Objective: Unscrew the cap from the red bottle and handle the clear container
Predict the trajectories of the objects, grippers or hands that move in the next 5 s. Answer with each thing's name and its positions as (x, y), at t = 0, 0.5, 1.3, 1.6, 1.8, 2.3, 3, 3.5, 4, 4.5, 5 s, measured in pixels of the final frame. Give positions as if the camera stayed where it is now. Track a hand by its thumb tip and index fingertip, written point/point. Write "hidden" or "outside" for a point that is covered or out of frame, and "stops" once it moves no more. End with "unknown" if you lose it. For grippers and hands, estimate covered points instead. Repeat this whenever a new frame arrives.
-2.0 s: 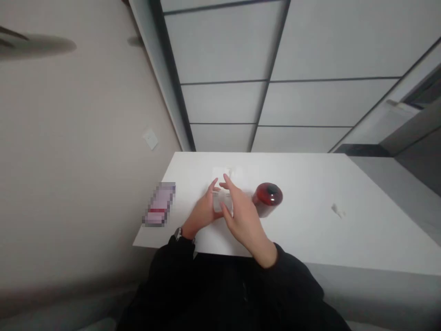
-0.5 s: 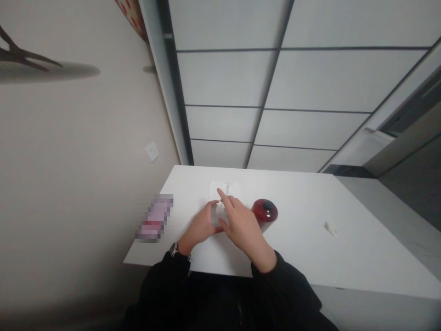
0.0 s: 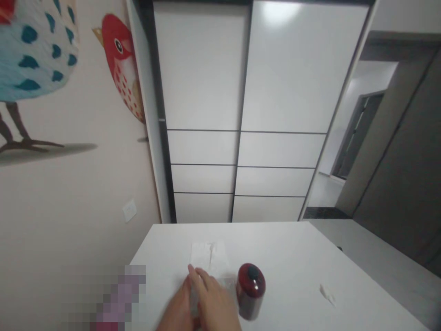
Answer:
white pump top with tube: (213, 246) (213, 246) (213, 246) (213, 246) (213, 246) (218, 239) (231, 260) (230, 273) (230, 280) stops
left hand: (200, 310)/(201, 270) (202, 308)/(203, 272) (211, 311)/(203, 271) (202, 264)/(204, 247) (216, 242)/(220, 236) (220, 240)/(222, 235) (229, 265)/(238, 249) (227, 276)/(239, 259) (229, 288)/(238, 264) (231, 291)/(228, 253) (236, 306)/(238, 253)
right hand: (212, 300)/(189, 266) (203, 292)/(195, 276) (200, 298)/(204, 276) (268, 306)/(273, 328) (281, 296)/(288, 327) (274, 299)/(279, 328) (274, 301)/(277, 329) (245, 327)/(236, 306) (242, 321)/(235, 294) stops

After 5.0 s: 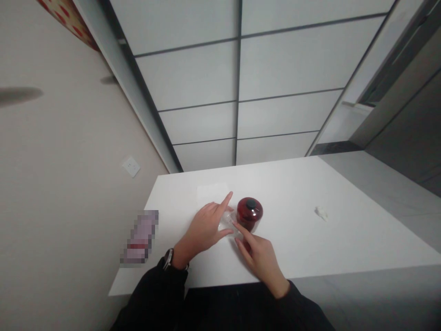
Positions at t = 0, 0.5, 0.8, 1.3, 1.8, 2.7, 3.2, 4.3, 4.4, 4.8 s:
left hand: (233, 230)/(233, 192) (243, 240)/(240, 195) (224, 217)/(223, 187) (237, 227)/(237, 195) (230, 222)/(232, 196) (226, 220)/(226, 191) (227, 222)/(229, 193) (245, 208)/(257, 193) (249, 204)/(262, 201) (251, 206)/(265, 198)
right hand: (237, 239)/(232, 223) (238, 238)/(232, 223) (237, 238)/(232, 223) (238, 239)/(232, 224) (238, 239)/(232, 223) (238, 238)/(233, 223) (238, 238)/(232, 224) (246, 216)/(252, 195) (245, 215)/(249, 198) (245, 217)/(250, 199)

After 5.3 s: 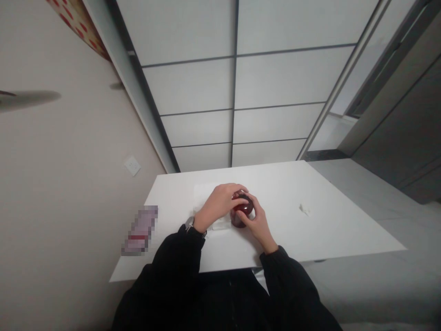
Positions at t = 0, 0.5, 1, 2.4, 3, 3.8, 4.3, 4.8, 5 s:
small black bottle cap: (243, 197) (245, 200) (238, 177) (235, 195) stops
left hand: (245, 199)/(248, 196) (240, 203)/(251, 199) (243, 182)/(243, 178) (199, 207)/(198, 191) (207, 222)/(208, 211) (207, 223)/(203, 208) (207, 223)/(201, 205) (202, 215)/(197, 201) (199, 209)/(192, 196)
right hand: (237, 210)/(240, 195) (236, 211)/(240, 197) (237, 212)/(240, 196) (248, 218)/(258, 194) (204, 240)/(204, 216) (204, 239)/(205, 218) (206, 240)/(206, 215) (205, 240)/(205, 218) (206, 241)/(205, 219)

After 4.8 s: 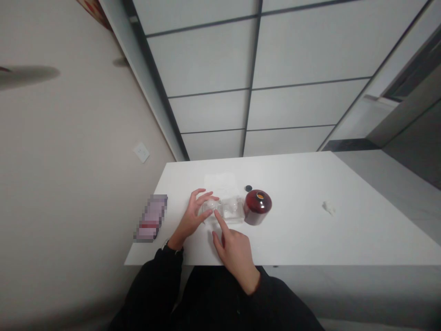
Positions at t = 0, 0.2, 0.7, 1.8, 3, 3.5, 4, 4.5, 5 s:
white pump top with tube: (211, 203) (208, 199) (203, 194) (203, 184) (212, 181) stops
left hand: (213, 208)/(208, 193) (210, 203)/(202, 188) (206, 198)/(206, 187) (204, 190)/(204, 176) (223, 194)/(226, 175) (235, 208)/(240, 192) (231, 211)/(230, 184) (236, 218)/(236, 183) (234, 215)/(237, 182)
right hand: (216, 233)/(216, 210) (216, 234)/(215, 211) (216, 234)/(216, 212) (217, 234)/(215, 212) (228, 228)/(226, 211) (231, 227)/(227, 214) stops

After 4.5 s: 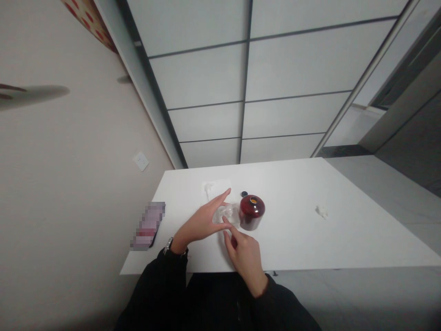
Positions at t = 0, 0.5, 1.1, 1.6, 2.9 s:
white pump top with tube: (227, 211) (226, 211) (227, 209) (224, 198) (218, 177)
left hand: (231, 223)/(230, 188) (229, 220)/(231, 187) (230, 216)/(237, 190) (228, 201)/(230, 182) (221, 178)/(224, 171)

